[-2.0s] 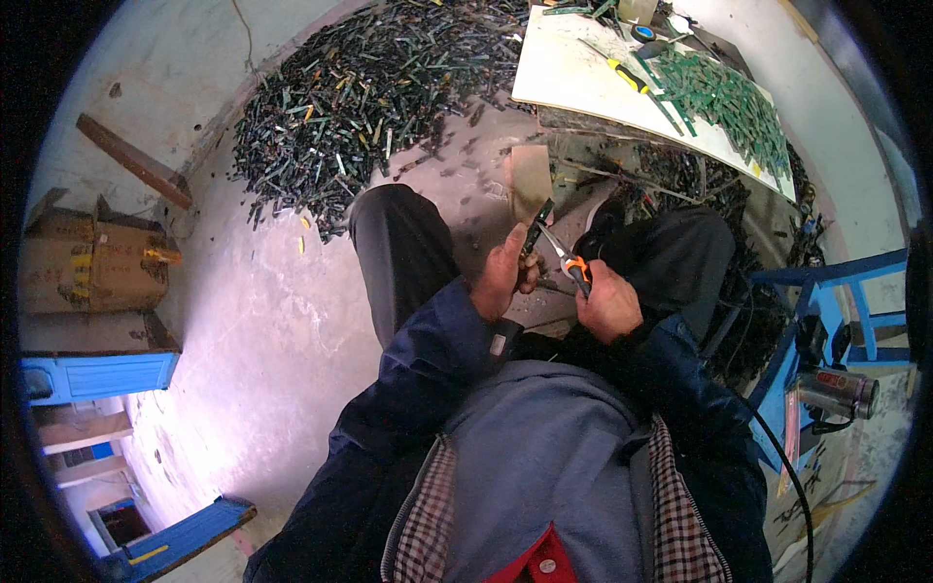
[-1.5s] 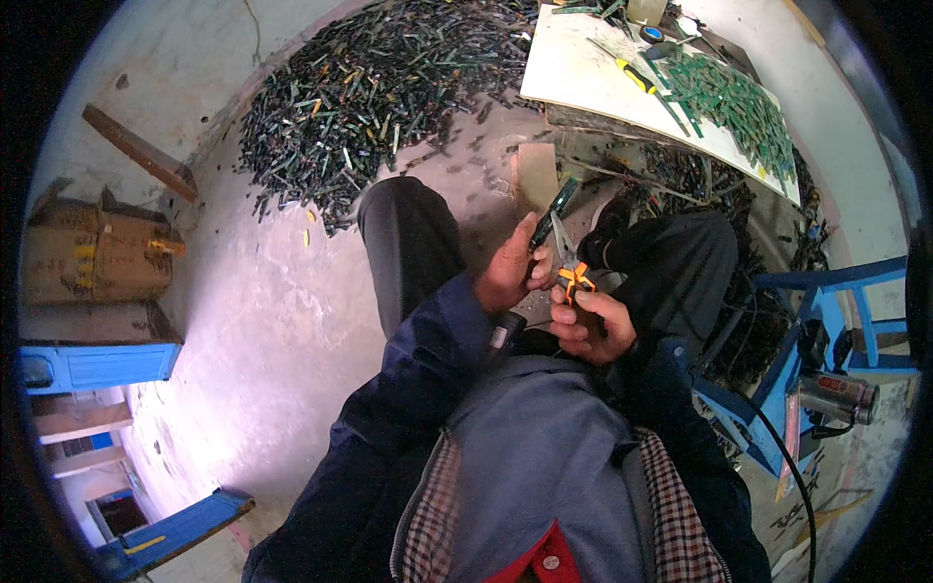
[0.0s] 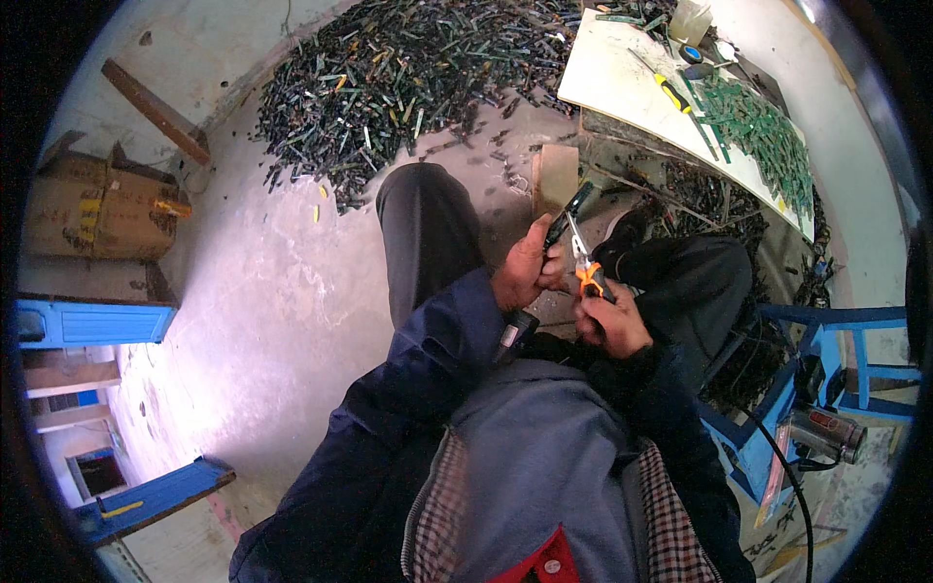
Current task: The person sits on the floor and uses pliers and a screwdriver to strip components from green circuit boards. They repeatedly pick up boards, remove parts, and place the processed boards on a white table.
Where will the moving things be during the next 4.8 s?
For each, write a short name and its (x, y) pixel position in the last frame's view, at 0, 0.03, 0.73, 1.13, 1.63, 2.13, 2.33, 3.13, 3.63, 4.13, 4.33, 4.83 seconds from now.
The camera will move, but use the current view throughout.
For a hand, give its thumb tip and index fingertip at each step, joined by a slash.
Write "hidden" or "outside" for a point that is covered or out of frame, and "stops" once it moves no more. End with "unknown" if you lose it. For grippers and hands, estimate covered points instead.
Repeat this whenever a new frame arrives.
orange and black needle-nose pliers: (588, 270) (593, 269) (597, 263) (581, 275) (583, 267) (596, 267) (589, 265) (603, 275) (597, 280) (596, 279) (609, 273) (584, 289)
narrow dark green circuit board: (567, 216) (571, 218) (568, 219) (571, 211) (561, 219) (567, 225) (565, 225) (575, 235) (573, 236) (573, 233) (573, 236) (578, 229)
left hand: (545, 217)/(549, 256) (546, 218)/(549, 256) (547, 216)/(552, 251) (549, 215)/(558, 244) (538, 214)/(542, 250) (547, 223)/(551, 256) (548, 223)/(549, 255) (559, 234)/(559, 263) (557, 232)/(563, 254) (556, 233)/(570, 248) (558, 237)/(568, 260) (552, 227)/(550, 267)
right hand: (587, 305)/(581, 290) (584, 304)/(585, 285) (597, 299)/(607, 276) (589, 306)/(571, 301) (577, 304)/(571, 291) (599, 297)/(611, 276) (587, 297)/(600, 281) (602, 298)/(608, 297) (596, 302)/(595, 312) (583, 298)/(591, 309) (604, 293)/(618, 284) (589, 305)/(572, 319)

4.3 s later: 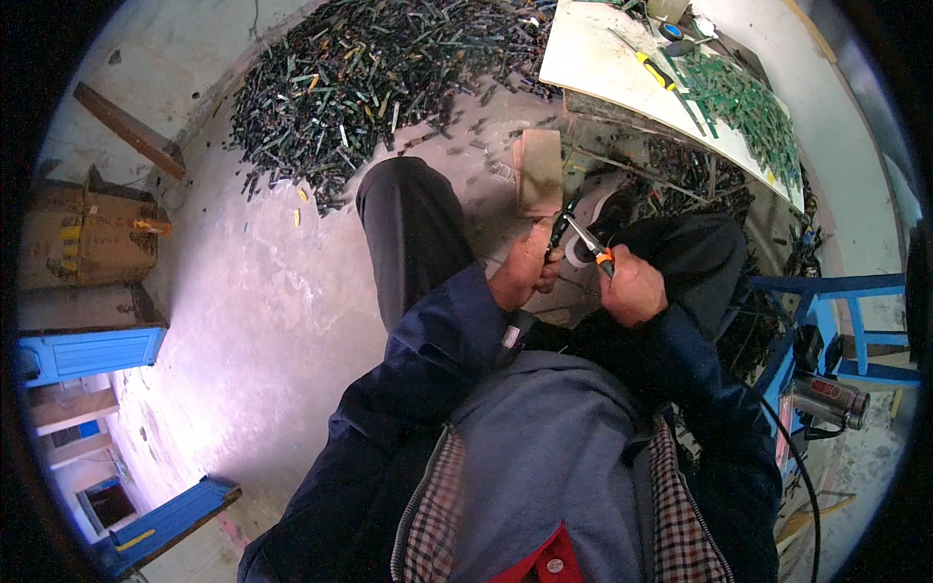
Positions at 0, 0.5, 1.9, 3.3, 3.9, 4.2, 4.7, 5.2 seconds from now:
orange and black needle-nose pliers: (602, 255) (580, 275) (591, 256) (572, 264) (579, 263) (582, 268) (569, 273) (590, 245)
left hand: (548, 222)/(560, 245) (542, 213)/(543, 253) (543, 229)/(550, 244) (534, 238)/(544, 243) (537, 221)/(546, 247) (537, 221)/(547, 247) (551, 243)/(549, 240) (546, 226)/(551, 258)
right hand: (599, 276)/(611, 265) (587, 290)/(570, 305) (592, 273)/(604, 263) (565, 279)/(562, 285) (570, 282)/(571, 285) (572, 282)/(573, 286) (579, 294)/(565, 306) (614, 255)/(618, 249)

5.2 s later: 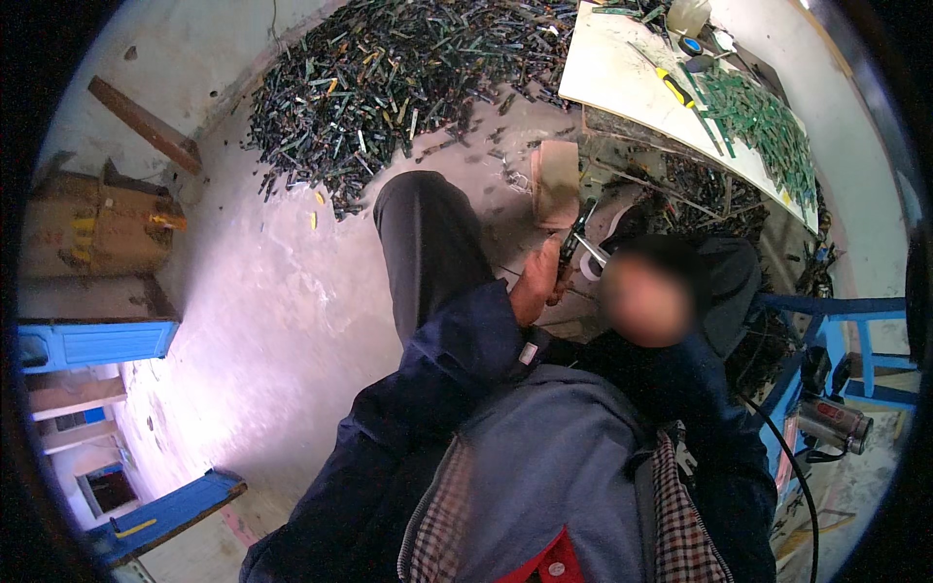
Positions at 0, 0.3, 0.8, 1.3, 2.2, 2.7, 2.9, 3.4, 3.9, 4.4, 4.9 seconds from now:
orange and black needle-nose pliers: (604, 262) (610, 268) (595, 289) (591, 287) (607, 277) (593, 307) (582, 308) (576, 292) (589, 291) (593, 282) (591, 291)
narrow dark green circuit board: (576, 232) (584, 248) (574, 280) (575, 281) (574, 248) (573, 254) (559, 241) (567, 226) (573, 236) (573, 226) (575, 236)
left hand: (561, 242)/(564, 273) (539, 222)/(552, 276) (561, 246)/(558, 284) (566, 264)/(551, 284) (551, 249)/(548, 277) (541, 220)/(547, 248) (527, 211)/(546, 239) (554, 225)/(576, 240) (554, 226)/(564, 256) (558, 231)/(568, 257) (554, 234)/(569, 266)
right hand: (627, 273)/(631, 266) (637, 292)/(625, 279) (623, 308)/(617, 294) (623, 312)/(619, 299) (622, 299)/(626, 281) (586, 323)/(583, 331) (583, 320)/(573, 335) (575, 303)/(563, 317) (576, 300)/(573, 309) (577, 295)/(590, 294) (581, 310)/(580, 312)

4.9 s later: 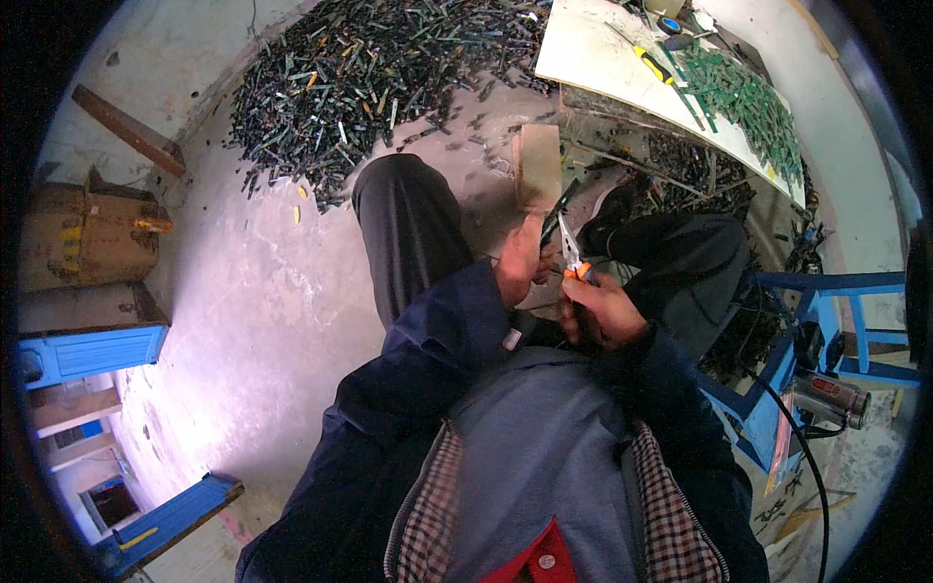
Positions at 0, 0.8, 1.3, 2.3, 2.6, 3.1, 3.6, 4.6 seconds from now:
right hand: (566, 287)/(566, 290) (579, 278)/(589, 273) (573, 274)/(572, 286) (593, 283)/(582, 297) (580, 285)/(574, 304) (581, 290)/(579, 297) stops

